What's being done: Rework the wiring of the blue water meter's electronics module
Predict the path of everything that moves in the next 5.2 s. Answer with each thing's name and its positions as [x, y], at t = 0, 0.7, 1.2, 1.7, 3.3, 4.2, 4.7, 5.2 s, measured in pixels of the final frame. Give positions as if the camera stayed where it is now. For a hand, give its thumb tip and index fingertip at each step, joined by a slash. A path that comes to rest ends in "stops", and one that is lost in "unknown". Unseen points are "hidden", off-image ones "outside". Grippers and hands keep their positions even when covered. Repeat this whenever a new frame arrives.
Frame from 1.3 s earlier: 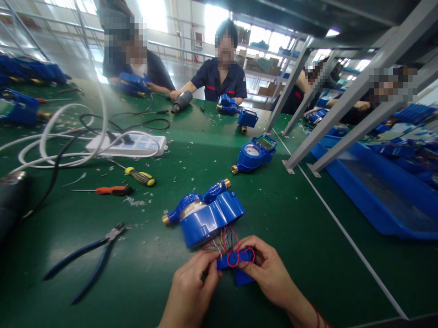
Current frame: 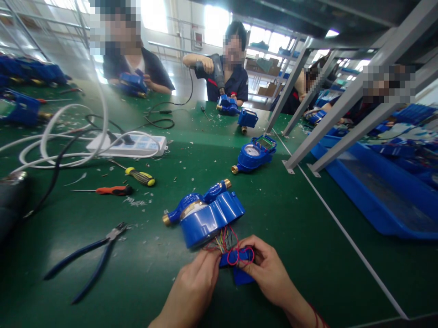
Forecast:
blue electronics module with LCD: [236, 261] [234, 263] [228, 271] [225, 271] [220, 272] [206, 243] [192, 239] [200, 244]
blue water meter body with brass fittings: [208, 216] [208, 216] [208, 216] [208, 216] [208, 216] [206, 190] stops
left hand: [216, 262]/[223, 253] [209, 261]/[211, 254] [219, 276]/[223, 257] [215, 273]/[216, 259] unknown
right hand: [237, 262]/[239, 254] [236, 265]/[240, 254] [236, 245]/[238, 254] [249, 224]/[249, 238] [232, 282]/[238, 233] [205, 263]/[222, 220] [193, 262]/[206, 219] [205, 268]/[218, 221]

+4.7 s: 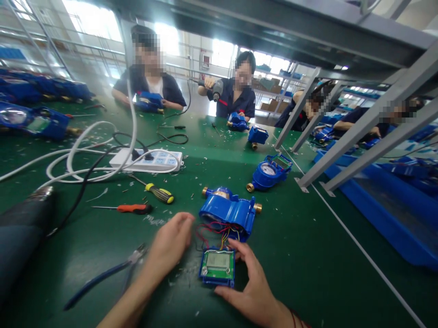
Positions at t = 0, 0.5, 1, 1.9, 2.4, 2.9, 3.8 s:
blue electronics module with LCD: [218, 266] [227, 273] [226, 273] [226, 271] stops
left hand: [191, 218]/[193, 223] [209, 232]/[205, 234] [205, 230]/[203, 242] [213, 257]/[212, 252] [213, 253]/[212, 257] [224, 261]/[223, 255] [218, 244]/[222, 249]
right hand: [220, 294]/[230, 244] [237, 304]/[243, 246] [239, 305]/[239, 248] [238, 302]/[238, 248] [237, 301]/[237, 247] [237, 300]/[238, 250] [234, 298]/[238, 248]

